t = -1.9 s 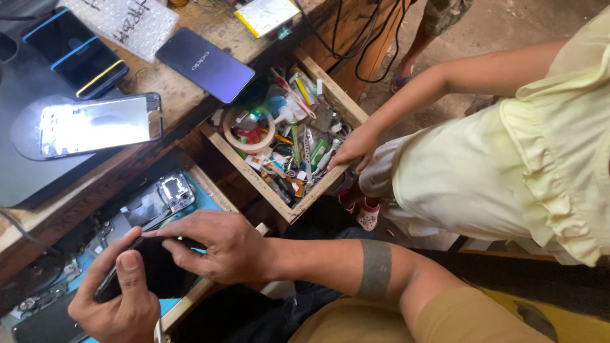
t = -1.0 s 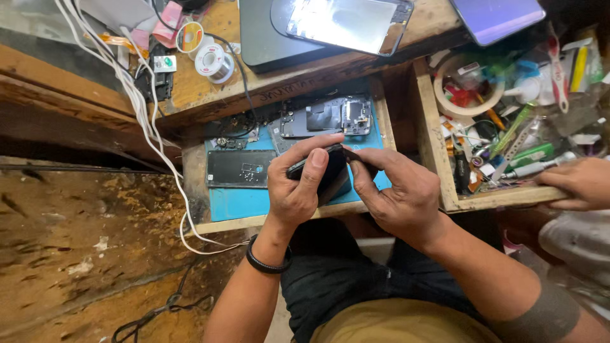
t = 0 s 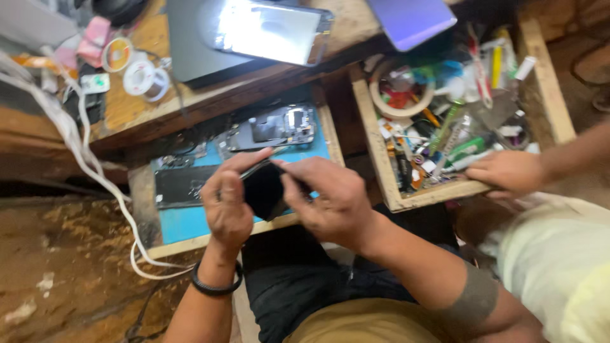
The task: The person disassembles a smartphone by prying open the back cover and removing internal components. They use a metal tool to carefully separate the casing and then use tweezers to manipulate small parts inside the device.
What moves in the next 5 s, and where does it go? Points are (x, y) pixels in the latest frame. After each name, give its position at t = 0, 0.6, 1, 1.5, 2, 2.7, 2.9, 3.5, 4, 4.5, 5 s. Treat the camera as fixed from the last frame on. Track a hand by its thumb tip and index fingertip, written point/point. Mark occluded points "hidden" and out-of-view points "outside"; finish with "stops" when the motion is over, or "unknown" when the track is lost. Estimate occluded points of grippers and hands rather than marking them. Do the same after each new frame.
phone midframe with silver and black plate: (261, 185) (252, 191) (243, 197) (237, 193) (241, 193) (238, 198) (239, 200) (240, 209) (240, 208) (238, 207) (235, 206)
black phone screen panel: (266, 191) (257, 197) (250, 206) (244, 202) (248, 203) (243, 204) (243, 206) (241, 213) (240, 212) (236, 211) (233, 210)
flat metal pry tool: (291, 176) (284, 180) (291, 166) (283, 170) (291, 183) (284, 199) (281, 200) (280, 201) (270, 221) (271, 215) (282, 214)
left hand: (228, 173)/(263, 154) (219, 202)/(259, 157) (209, 208)/(255, 153) (261, 208)/(251, 142) (274, 199)/(212, 142) (269, 200)/(227, 194) (267, 206)/(230, 196) (265, 213)/(234, 194) (265, 214)/(236, 196) (249, 219)/(231, 196) (249, 200)/(235, 187)
right hand: (287, 180)/(280, 163) (280, 183)/(273, 168) (284, 173)/(282, 162) (275, 181)/(273, 172) (281, 192)/(280, 180) (274, 204)/(276, 195) (269, 208)/(272, 199) (275, 207)/(281, 206) (267, 221)/(259, 213) (269, 218)/(262, 210) (278, 216)/(275, 208)

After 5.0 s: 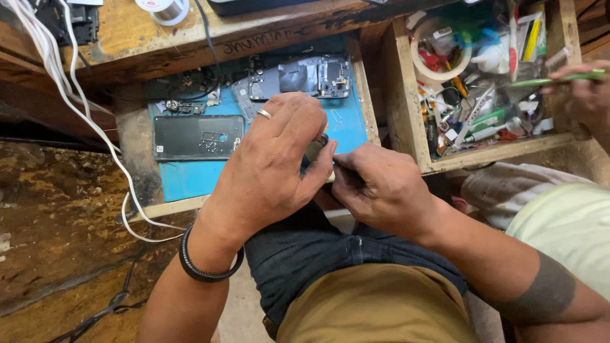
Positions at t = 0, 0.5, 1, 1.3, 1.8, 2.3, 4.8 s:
phone midframe with silver and black plate: (315, 151) (325, 149) (291, 152) (284, 167) (312, 152) (307, 152) hidden
black phone screen panel: (312, 154) (323, 152) (290, 157) (283, 172) (311, 157) (307, 156) hidden
flat metal pry tool: (345, 170) hidden hidden hidden hidden (392, 153) hidden
left hand: (328, 146)/(320, 127) (341, 146)/(332, 123) (226, 142)/(226, 146) (243, 156)/(238, 143) (336, 173)/(340, 150) (335, 172)/(335, 152) (538, 129)/(547, 112)
right hand: (337, 172)/(340, 161) (331, 185)/(345, 183) (370, 163)/(369, 156) (347, 167)/(351, 165) (364, 156)/(367, 148) (387, 160)/(392, 148) (457, 40)/(450, 38)

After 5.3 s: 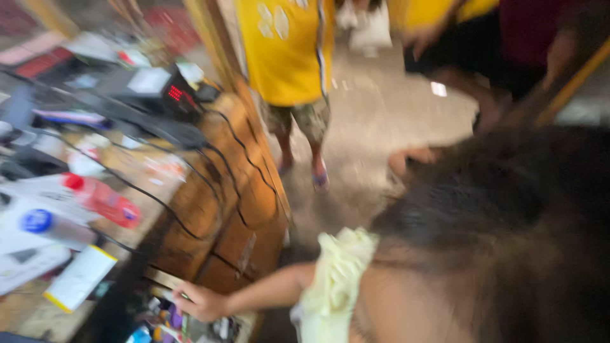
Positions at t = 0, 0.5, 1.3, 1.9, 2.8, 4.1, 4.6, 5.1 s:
left hand: (235, 336)/(228, 329) outside outside outside outside outside outside outside
right hand: (166, 301)/(165, 296) (325, 276)/(320, 268) outside outside outside outside outside outside

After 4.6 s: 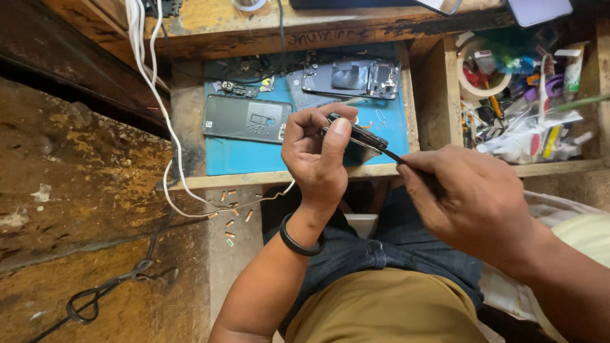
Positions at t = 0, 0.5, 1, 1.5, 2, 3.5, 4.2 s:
phone midframe with silver and black plate: (355, 146) (354, 146) (351, 147) (353, 147) (354, 149) (367, 148) (358, 121)
black phone screen panel: (360, 135) (359, 137) (358, 138) (358, 138) (359, 141) (372, 121) (360, 132)
flat metal pry tool: (408, 166) (410, 168) (410, 169) (410, 162) (419, 158) hidden hidden
left hand: (340, 125)/(326, 122) (339, 127)/(327, 124) (337, 129)/(324, 125) (336, 129)/(323, 124) (336, 129)/(324, 126) (350, 139)/(351, 137) (351, 124)/(350, 124)
right hand: (403, 170)/(409, 159) (405, 173)/(412, 161) (407, 178)/(416, 164) (389, 165)/(386, 142) (386, 161)/(387, 145) (399, 127)/(416, 110) (461, 114)/(473, 101)

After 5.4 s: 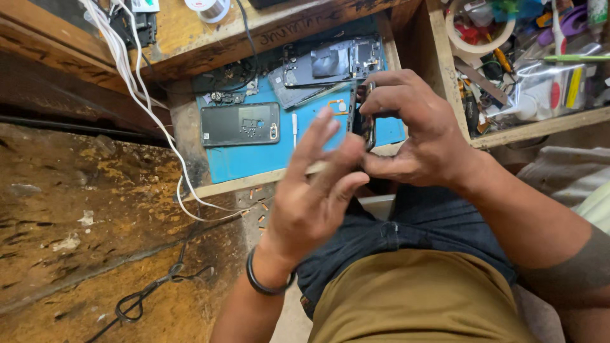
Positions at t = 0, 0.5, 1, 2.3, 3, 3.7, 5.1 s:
phone midframe with silver and black plate: (356, 112) (349, 126) (348, 130) (318, 116) (355, 132) (344, 133) (339, 147)
black phone screen panel: (368, 114) (368, 124) (381, 130) (378, 113) (372, 130) (378, 127) outside
left hand: (369, 179)/(348, 124) (357, 166)/(348, 91) (363, 172)/(349, 97) (289, 95)/(318, 79) (320, 98)/(388, 114) (312, 103)/(372, 98) (334, 147)/(336, 131)
right hand: (360, 153)/(368, 107) (367, 166)/(363, 126) (377, 166)/(377, 136) (389, 95)/(399, 66) (385, 73)/(377, 75) (412, 61)/(401, 74) outside

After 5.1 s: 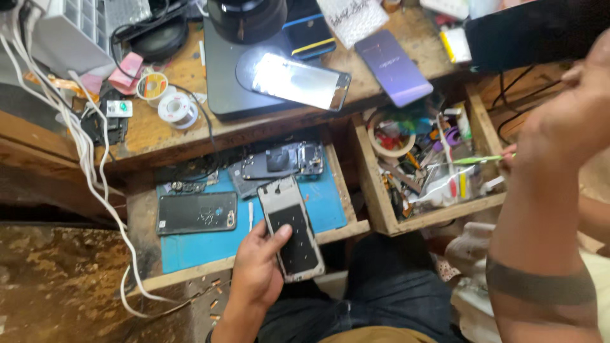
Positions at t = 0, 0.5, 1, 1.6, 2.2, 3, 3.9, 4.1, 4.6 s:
phone midframe with silver and black plate: (291, 229) (288, 226) (316, 237) stops
black phone screen panel: (539, 33) hidden hidden hidden outside hidden hidden hidden hidden
flat metal pry tool: (404, 178) (404, 178) (404, 178) (402, 190) (401, 188) (406, 191) stops
bubble-wrap packet: (124, 11) (124, 11) (124, 11) (124, 11) (123, 34) (122, 76) hidden hidden hidden
left hand: (286, 230)/(288, 215) (312, 239)/(283, 204) (318, 266)/(308, 216) (303, 234)/(292, 198) (139, 23)/(132, 11) (86, 119)/(104, 104) (209, 158)/(209, 154) (209, 179)/(208, 172) (322, 272)/(328, 239)
right hand: (591, 47)/(572, 55) outside unknown

